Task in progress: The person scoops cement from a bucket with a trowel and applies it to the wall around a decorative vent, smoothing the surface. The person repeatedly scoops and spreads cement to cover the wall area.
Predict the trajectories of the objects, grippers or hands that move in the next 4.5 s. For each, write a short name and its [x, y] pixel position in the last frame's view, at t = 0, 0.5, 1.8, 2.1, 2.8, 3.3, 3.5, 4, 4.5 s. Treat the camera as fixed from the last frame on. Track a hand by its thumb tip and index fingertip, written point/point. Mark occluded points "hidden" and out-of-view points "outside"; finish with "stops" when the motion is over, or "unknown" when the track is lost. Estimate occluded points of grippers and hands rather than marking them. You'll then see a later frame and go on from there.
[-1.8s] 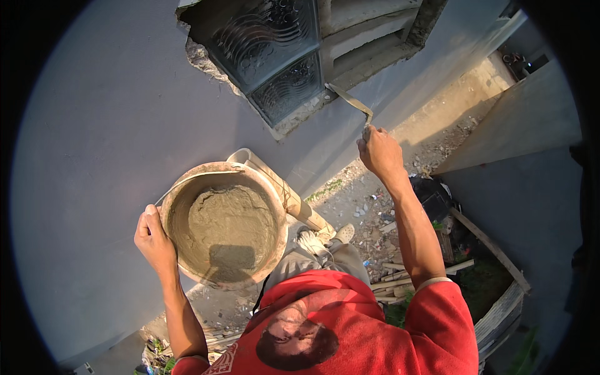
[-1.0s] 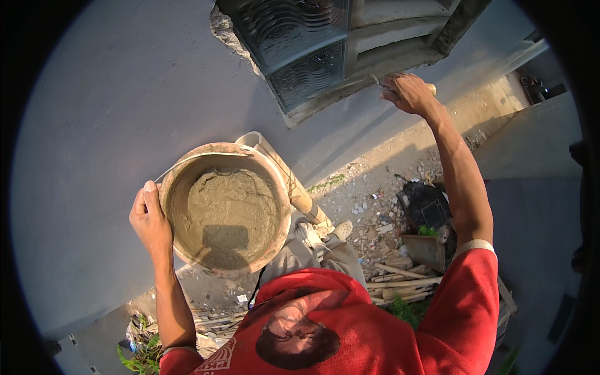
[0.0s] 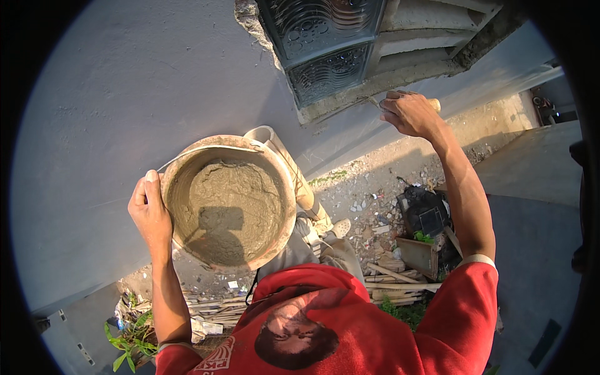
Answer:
pointed trowel with wooden handle: [366, 100] [362, 97] [382, 103] [378, 105] [405, 163] [438, 122] [434, 93] [430, 104] [317, 170]
cement bucket with wire handle: [229, 203] [228, 202] [227, 202] [226, 203] [225, 202] [221, 203] [211, 202] [207, 209] [230, 203]
left hand: [152, 172]/[163, 182] [151, 172]/[162, 181] [150, 174]/[161, 182] [149, 172]/[163, 182] [149, 169]/[166, 179] [146, 169]/[159, 183] [145, 182]/[146, 183] [141, 187]/[136, 179] [154, 168]/[167, 177]
right hand: [385, 113]/[388, 108] [383, 112]/[385, 106] [406, 112]/[407, 105] [401, 124]/[402, 116] [400, 192]/[400, 201] [428, 135]/[423, 138] [428, 111]/[419, 112] [425, 119]/[411, 121] [374, 205]/[379, 188]

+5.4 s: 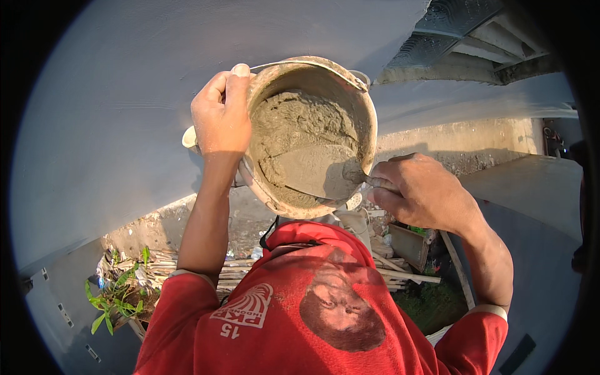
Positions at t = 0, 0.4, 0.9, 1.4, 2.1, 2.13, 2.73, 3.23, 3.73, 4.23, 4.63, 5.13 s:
pointed trowel with wooden handle: [333, 172] [398, 155] [522, 130] [502, 104] [486, 103] [486, 102] [478, 99] [486, 94] [489, 89] [495, 83] [483, 85] [493, 82]
cement bucket with wire handle: [305, 137] [309, 136] [285, 143] [286, 143] [288, 141] [287, 141] [282, 140] [291, 140] [296, 139] [300, 138] [290, 142] [294, 142]
left hand: [242, 65]/[248, 89] [230, 71]/[246, 90] [216, 90]/[209, 92] [214, 104]/[203, 88] [212, 108]/[207, 85] [212, 106]/[205, 86] [212, 98]/[203, 81] [214, 103]/[205, 87] [219, 100]/[209, 89] [229, 88]/[211, 92] [213, 98]/[209, 98] [218, 95]/[210, 94]
right hand: [379, 198]/[384, 184] [435, 218]/[425, 195] [500, 132]/[500, 130] [477, 103]/[483, 105] [476, 106]/[472, 105] [477, 105]/[473, 104] [466, 112]/[465, 107] [483, 110]/[477, 106] [486, 97]/[480, 98] [496, 90]/[490, 91] [479, 90]/[473, 92] [493, 88]/[487, 89]

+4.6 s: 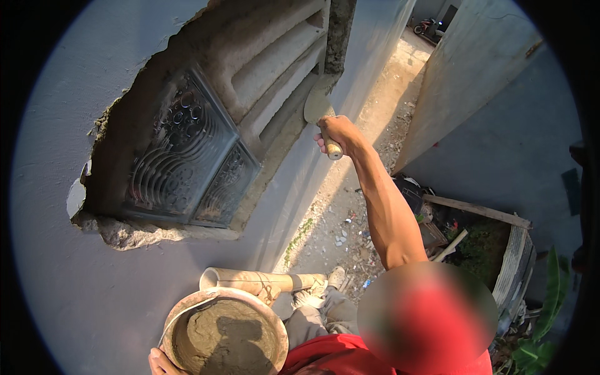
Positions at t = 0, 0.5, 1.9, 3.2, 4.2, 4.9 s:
pointed trowel with wooden handle: [320, 111] [327, 91] [333, 111] [338, 115] [312, 213] [256, 332]
cement bucket with wire handle: [224, 337] [225, 337] [222, 336] [224, 339] [224, 339] [219, 348]
left hand: [161, 354]/[160, 349] [161, 354]/[158, 350] [166, 358]/[152, 348] [168, 361]/[155, 351] [153, 346]/[170, 342] [157, 336]/[173, 334]
right hand: [320, 122]/[320, 127] [331, 98]/[329, 103] [339, 127]/[332, 132] [357, 119]/[360, 130] [359, 236]/[371, 223] [308, 343]/[295, 329]

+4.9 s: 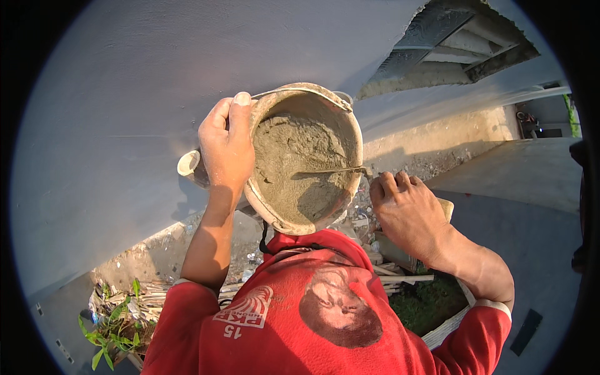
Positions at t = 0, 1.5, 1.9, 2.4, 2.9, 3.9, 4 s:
pointed trowel with wooden handle: [343, 171] [342, 172] [335, 195] [346, 191] [404, 112] [412, 96] [413, 97]
cement bucket with wire handle: [299, 158] [300, 159] [302, 160] [291, 158] [277, 164] stops
left hand: [242, 97]/[252, 114] [243, 92]/[253, 104] [237, 91]/[247, 106] [219, 101]/[230, 115] [207, 106]/[215, 122] stops
right hand: [389, 208]/[388, 188] [383, 198]/[393, 194] [377, 218]/[384, 211] [390, 217]/[376, 212] [411, 190]/[398, 157] [420, 174]/[398, 136] [420, 173]/[399, 138]

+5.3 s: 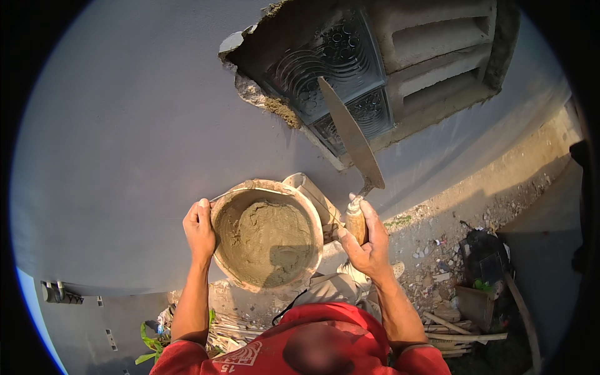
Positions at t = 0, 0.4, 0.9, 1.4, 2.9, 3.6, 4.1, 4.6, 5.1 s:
pointed trowel with wooden handle: [361, 157] [340, 158] [287, 254] [271, 281] [348, 125] [326, 107] [325, 118] [330, 172] [548, 209]
right hand: [341, 232]/[353, 198] [347, 242]/[347, 211] [322, 289]/[324, 273] [297, 304]/[309, 310] [343, 205]/[351, 174] [343, 159]/[345, 141] [344, 177]/[346, 157] [361, 232]/[345, 217] [448, 201]/[490, 178]

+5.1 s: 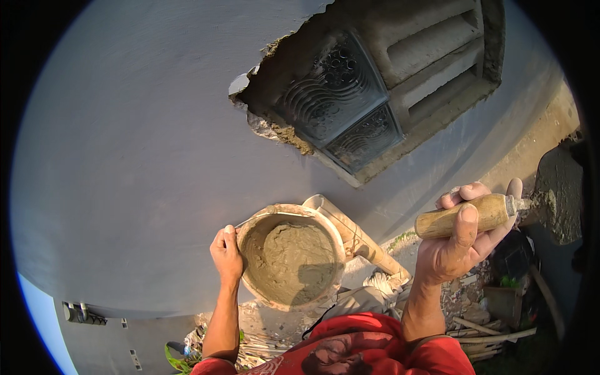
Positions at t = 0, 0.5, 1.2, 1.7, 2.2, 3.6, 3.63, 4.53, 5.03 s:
pointed trowel with wooden handle: [553, 201] [366, 132] [314, 145] [319, 159] [317, 147] [313, 144] [311, 142] [321, 153] [329, 152]
right hand: [454, 210]/[495, 179] [358, 218]/[360, 187] [351, 150]/[363, 173] [352, 163]/[366, 175] [351, 144]/[366, 160] [355, 147]/[368, 169] [351, 144]/[365, 165] [354, 157]/[371, 168] [364, 157]/[375, 174]

